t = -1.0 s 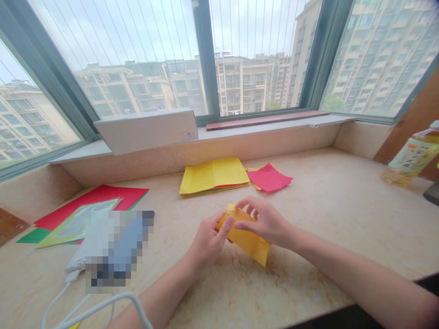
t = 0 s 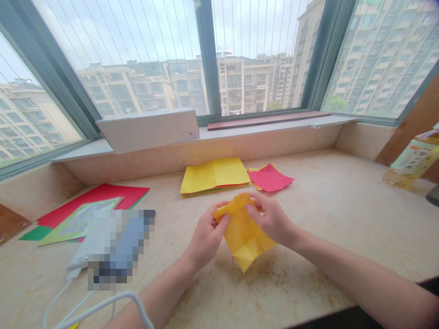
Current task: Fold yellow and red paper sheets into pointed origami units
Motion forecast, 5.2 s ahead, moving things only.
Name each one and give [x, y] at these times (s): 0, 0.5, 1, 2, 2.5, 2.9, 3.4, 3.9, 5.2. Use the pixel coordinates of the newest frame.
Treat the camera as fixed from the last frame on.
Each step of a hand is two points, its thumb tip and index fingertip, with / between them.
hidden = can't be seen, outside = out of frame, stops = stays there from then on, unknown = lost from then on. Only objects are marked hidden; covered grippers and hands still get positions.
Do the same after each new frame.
folded yellow origami paper: [244, 232] [239, 232] [226, 212] [224, 216] [225, 215] [226, 215] [229, 216] [230, 216] [232, 212]
left hand: [232, 215]/[233, 204] [232, 213]/[227, 203] [223, 207]/[222, 202] [222, 207]/[220, 204] [223, 208]/[218, 203] [224, 208]/[223, 205] [230, 212]/[230, 210] [234, 215]/[233, 213] [233, 213]/[238, 216]
right hand: [246, 206]/[238, 198] [239, 215]/[234, 212] [239, 226]/[230, 211] [239, 234]/[229, 217] [242, 220]/[232, 219] [241, 219]/[233, 222] [245, 203]/[242, 215] [248, 198]/[246, 211] [248, 199]/[247, 203]

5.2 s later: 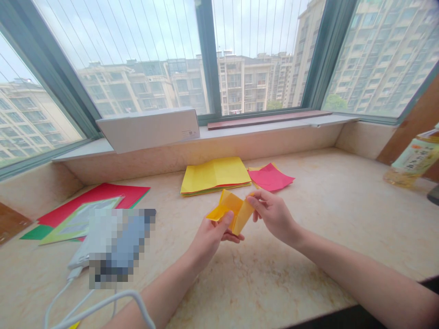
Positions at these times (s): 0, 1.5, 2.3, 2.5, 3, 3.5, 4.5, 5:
folded yellow origami paper: [233, 211] [232, 195] [232, 193] [231, 194] [230, 199] [234, 212] [241, 224] [240, 225]
left hand: [234, 212]/[239, 215] [214, 201]/[225, 199] [232, 213]/[227, 205] [227, 209]/[221, 208] [227, 207]/[217, 198] [231, 211]/[230, 213] [236, 217]/[238, 221] [235, 215]/[235, 221]
right hand: [249, 198]/[247, 202] [248, 201]/[248, 202] [250, 195]/[252, 195] [249, 198]/[251, 197] [245, 204]/[240, 190] [242, 208]/[241, 207] [242, 210]/[242, 211] [243, 207]/[243, 201]

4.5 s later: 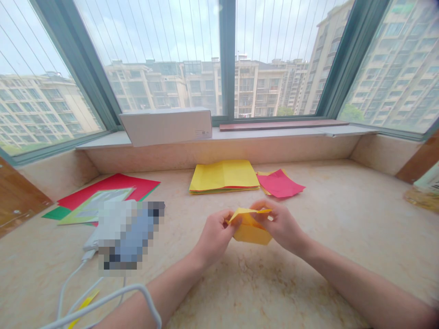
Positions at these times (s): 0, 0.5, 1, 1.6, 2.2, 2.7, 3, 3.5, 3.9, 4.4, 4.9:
folded yellow origami paper: [250, 227] [248, 227] [245, 216] [245, 212] [246, 217] [245, 214] [243, 213] [244, 212] [247, 212] [248, 215] [244, 215]
left hand: [246, 218]/[246, 223] [245, 217]/[243, 223] [239, 212]/[240, 212] [237, 210]/[237, 209] [237, 211]/[237, 205] [238, 212]/[239, 211] [234, 209]/[237, 205] [237, 209]/[238, 206] [240, 210]/[243, 212] [240, 209]/[242, 210] [243, 215]/[239, 204]
right hand: [252, 213]/[251, 213] [253, 209]/[253, 204] [254, 209]/[252, 197] [259, 208]/[253, 193] [258, 206]/[249, 203] [255, 206]/[250, 205] [253, 211]/[247, 204] [254, 210]/[252, 206] [257, 204]/[252, 192] [257, 204]/[253, 202] [256, 210]/[253, 208]

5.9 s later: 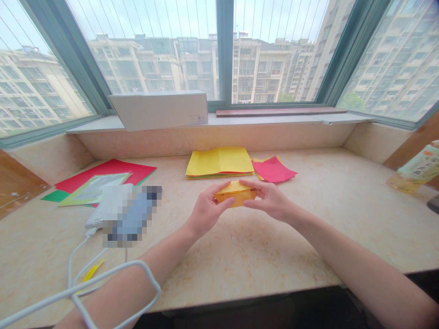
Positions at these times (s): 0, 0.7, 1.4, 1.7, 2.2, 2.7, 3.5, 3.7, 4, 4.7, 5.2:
folded yellow origami paper: [235, 194] [236, 197] [235, 200] [236, 198] [238, 192] [235, 208] [235, 204] [238, 203] stops
left hand: [235, 199]/[232, 182] [232, 203]/[238, 196] [238, 205]/[238, 195] [236, 203]/[236, 193] [221, 192]/[228, 180] [229, 205]/[236, 205] [238, 211]/[236, 194] [237, 207]/[233, 208] [235, 205]/[234, 208] stops
right hand: [244, 204]/[238, 182] [243, 201]/[239, 194] [241, 203]/[239, 201] [242, 202]/[239, 199] [247, 193]/[247, 198] [242, 207]/[243, 210] [243, 205]/[245, 207] [242, 206]/[242, 207] [242, 206]/[242, 206] [241, 207]/[243, 208] [241, 206]/[244, 208]

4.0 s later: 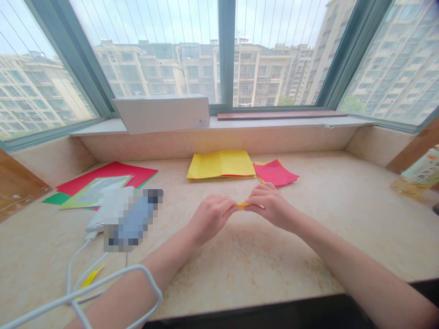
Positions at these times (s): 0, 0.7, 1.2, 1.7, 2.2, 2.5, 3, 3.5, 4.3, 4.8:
left hand: [237, 208]/[236, 212] [236, 210]/[235, 209] [236, 208]/[236, 210] [235, 206]/[236, 207] [236, 206]/[236, 208] [235, 207]/[237, 205] [235, 208]/[237, 207] [234, 207]/[234, 206] stops

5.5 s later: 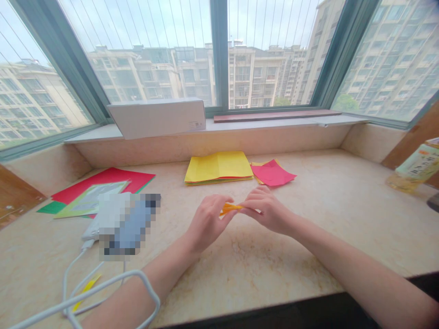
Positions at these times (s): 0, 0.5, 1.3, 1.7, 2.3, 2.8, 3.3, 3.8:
folded yellow origami paper: [233, 208] [235, 208] [236, 208] [236, 210] [235, 210] [235, 210] [236, 207] [243, 202]
left hand: [236, 212]/[234, 205] [235, 211]/[234, 209] [232, 210]/[236, 210] [234, 212]/[236, 213] [233, 211]/[235, 215] [233, 210]/[236, 211] [234, 210]/[236, 203] [231, 208]/[236, 202]
right hand: [241, 211]/[239, 213] [241, 212]/[239, 212] [243, 210]/[240, 210] [243, 213]/[240, 212] [243, 214]/[238, 212] [242, 213]/[238, 212] [242, 205]/[240, 210] [288, 163]/[258, 164]

